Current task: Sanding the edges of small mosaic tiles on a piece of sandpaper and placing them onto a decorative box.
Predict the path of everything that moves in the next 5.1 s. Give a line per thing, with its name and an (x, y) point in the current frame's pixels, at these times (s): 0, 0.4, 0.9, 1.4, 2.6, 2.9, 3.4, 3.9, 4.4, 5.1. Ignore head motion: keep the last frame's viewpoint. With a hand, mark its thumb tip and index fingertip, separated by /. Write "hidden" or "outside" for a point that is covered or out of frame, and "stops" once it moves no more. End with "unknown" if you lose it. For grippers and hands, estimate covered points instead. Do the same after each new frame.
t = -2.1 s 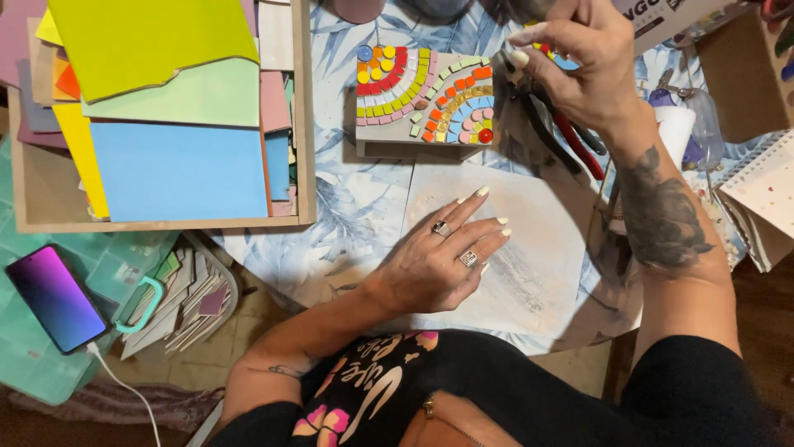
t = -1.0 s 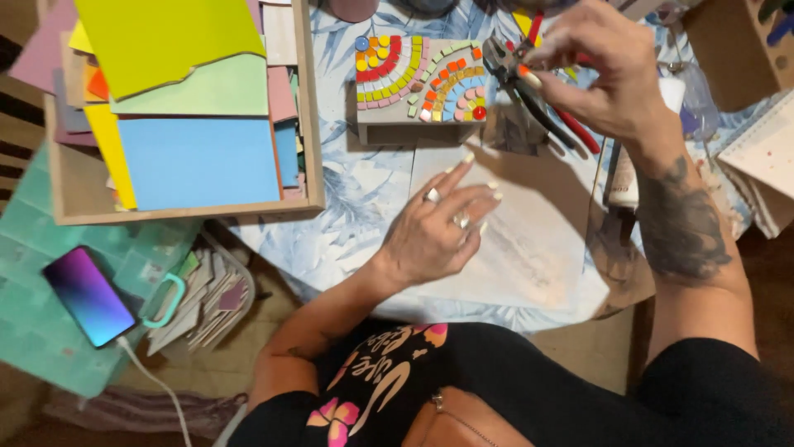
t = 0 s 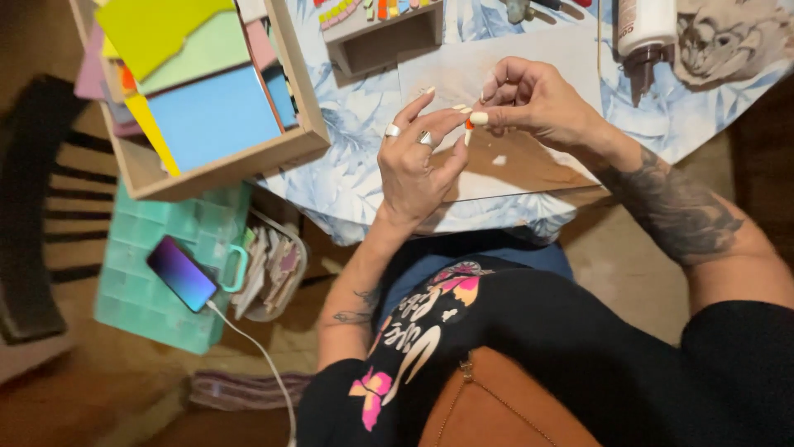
small orange mosaic tile: (469, 124) (474, 126) hidden hidden hidden hidden (499, 150) (497, 147) hidden hidden
left hand: (458, 134)/(463, 117) (469, 136)/(470, 118) (495, 206)/(490, 164) (491, 227)/(478, 175) (494, 232)/(479, 171) (496, 233)/(479, 173) (485, 168)/(499, 153) (489, 158)/(493, 141) (503, 213)/(493, 168) (505, 221)/(492, 168)
right hand: (482, 116)/(490, 101) (482, 120)/(477, 147) (517, 155)/(523, 144) (426, 102)/(436, 101) (422, 99)/(433, 99) (543, 177)/(549, 174) (501, 144)/(501, 159) (504, 138)/(510, 164) (519, 158)/(530, 156) (502, 149)/(522, 152)

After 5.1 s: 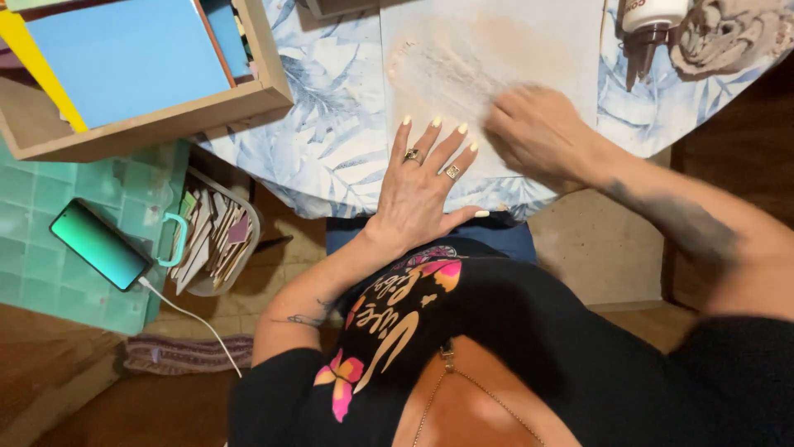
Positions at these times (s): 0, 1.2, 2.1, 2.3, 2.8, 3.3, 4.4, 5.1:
small orange mosaic tile: hidden (496, 135) hidden hidden hidden hidden (495, 148) (491, 152)
left hand: (482, 210)/(473, 150) (478, 153)/(494, 127) (478, 205)/(475, 157) (476, 207)/(474, 155) (478, 215)/(472, 155) (483, 219)/(474, 155) (483, 163)/(491, 131) (482, 166)/(487, 150)
right hand: (484, 127)/(504, 132) (504, 122)/(501, 147) (523, 153)/(536, 157) (443, 84)/(454, 92) (510, 147)/(524, 152) (536, 162)/(543, 161) (505, 144)/(499, 163) (505, 138)/(501, 162)

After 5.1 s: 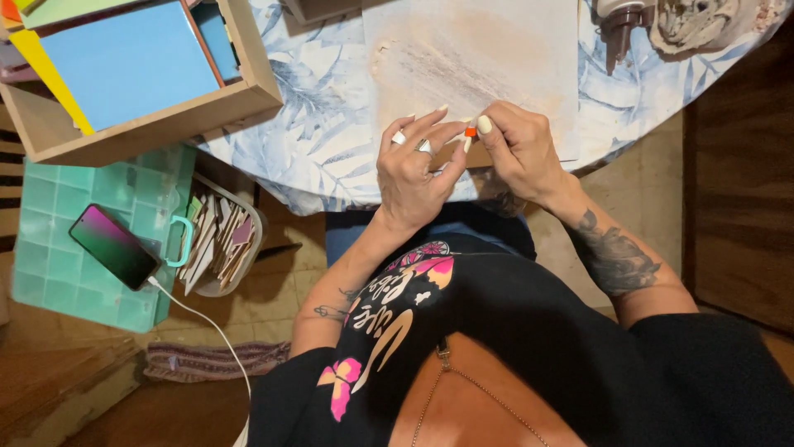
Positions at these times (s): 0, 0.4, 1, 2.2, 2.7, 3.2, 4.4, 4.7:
left hand: (463, 145)/(466, 128) (465, 155)/(462, 129) (463, 196)/(456, 143) (463, 203)/(451, 142) (461, 202)/(450, 140) (466, 202)/(453, 141) (454, 170)/(452, 130) (461, 178)/(450, 133)
right hand: (482, 116)/(483, 141) (474, 128)/(482, 146) (386, 48)/(402, 53) (398, 51)/(415, 65) (488, 117)/(501, 126) (530, 155)/(538, 153) (506, 125)/(516, 130) (395, 48)/(411, 54)

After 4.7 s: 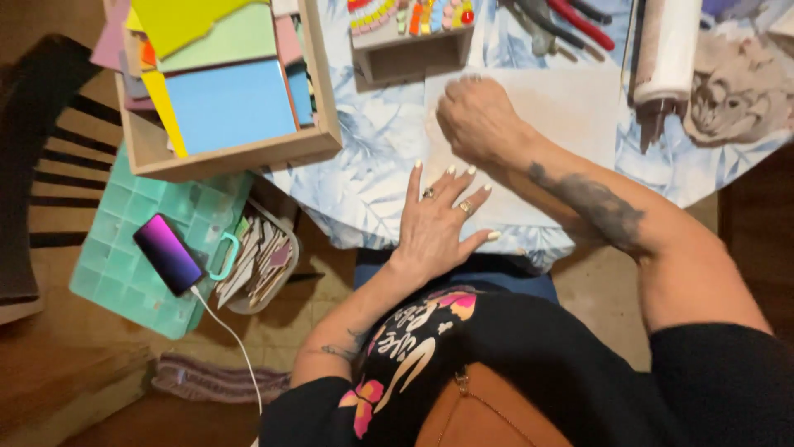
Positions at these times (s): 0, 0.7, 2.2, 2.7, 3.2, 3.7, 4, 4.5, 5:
small orange mosaic tile: hidden (484, 132) (467, 131) (475, 53) outside stops
left hand: (493, 232)/(487, 190) (480, 156)/(483, 125) (465, 144)/(464, 121) (459, 97)/(461, 71) (458, 108)/(465, 79) (454, 110)/(462, 81) (455, 111)/(464, 85) stops
right hand: (444, 113)/(458, 119) (492, 128)/(482, 151) (480, 129)/(486, 124) (503, 43)/(475, 34) outside outside outside outside outside

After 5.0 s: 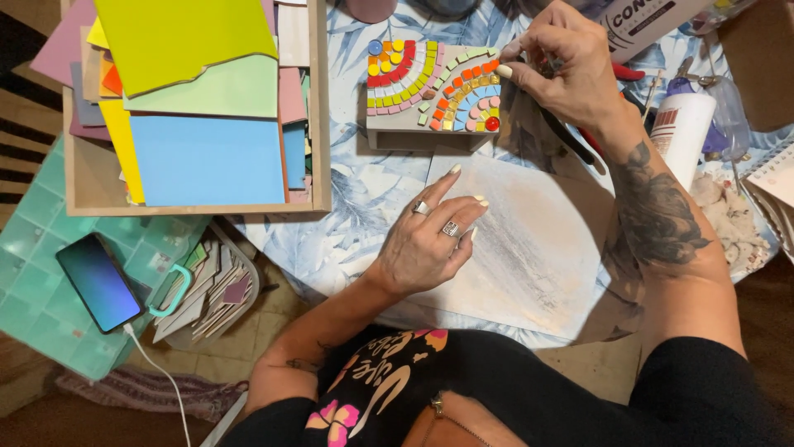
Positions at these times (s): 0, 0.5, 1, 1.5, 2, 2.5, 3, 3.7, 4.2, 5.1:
small orange mosaic tile: (494, 63) (520, 137) (493, 277) (496, 280) (498, 284) hidden hidden hidden hidden hidden
left hand: (467, 227)/(482, 208) (474, 235)/(481, 215) (490, 274)/(490, 284) (496, 297)/(487, 309) (491, 299)/(494, 291) (493, 305)/(496, 296) (486, 347)/(490, 304) (486, 352)/(491, 302) (487, 361)/(490, 302) (487, 360)/(489, 300)
right hand: (502, 59)/(511, 54) (532, 136)/(534, 130) (502, 281)/(521, 266) (502, 284)/(489, 297) (508, 275)/(493, 292) (503, 284)/(503, 309) (526, 297)/(539, 304) (515, 271)/(523, 273) (549, 312)/(554, 314) (463, 210)/(472, 210)

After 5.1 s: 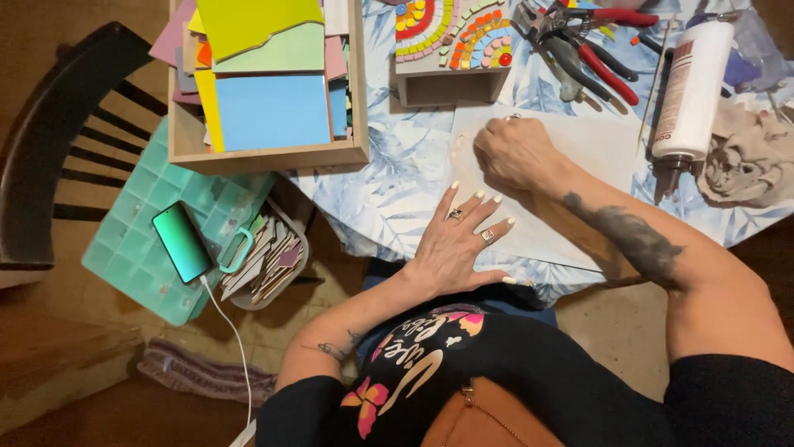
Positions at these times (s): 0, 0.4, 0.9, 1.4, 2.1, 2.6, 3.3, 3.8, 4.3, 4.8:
left hand: (510, 279)/(509, 224) (512, 270)/(510, 224) (511, 189)/(534, 161) (514, 191)/(522, 172) (518, 259)/(517, 219) (516, 270)/(514, 219) (514, 276)/(514, 218) (512, 276)/(509, 218) (519, 203)/(527, 176) (513, 189)/(536, 161)
right hand: (482, 151)/(491, 152) (574, 222)/(583, 219) (540, 169)/(532, 196) (534, 169)/(525, 195) (561, 222)/(570, 230) (527, 195)/(537, 197) (555, 226)/(562, 228) (496, 170)/(507, 171) (543, 181)/(541, 193) (537, 165)/(524, 185)

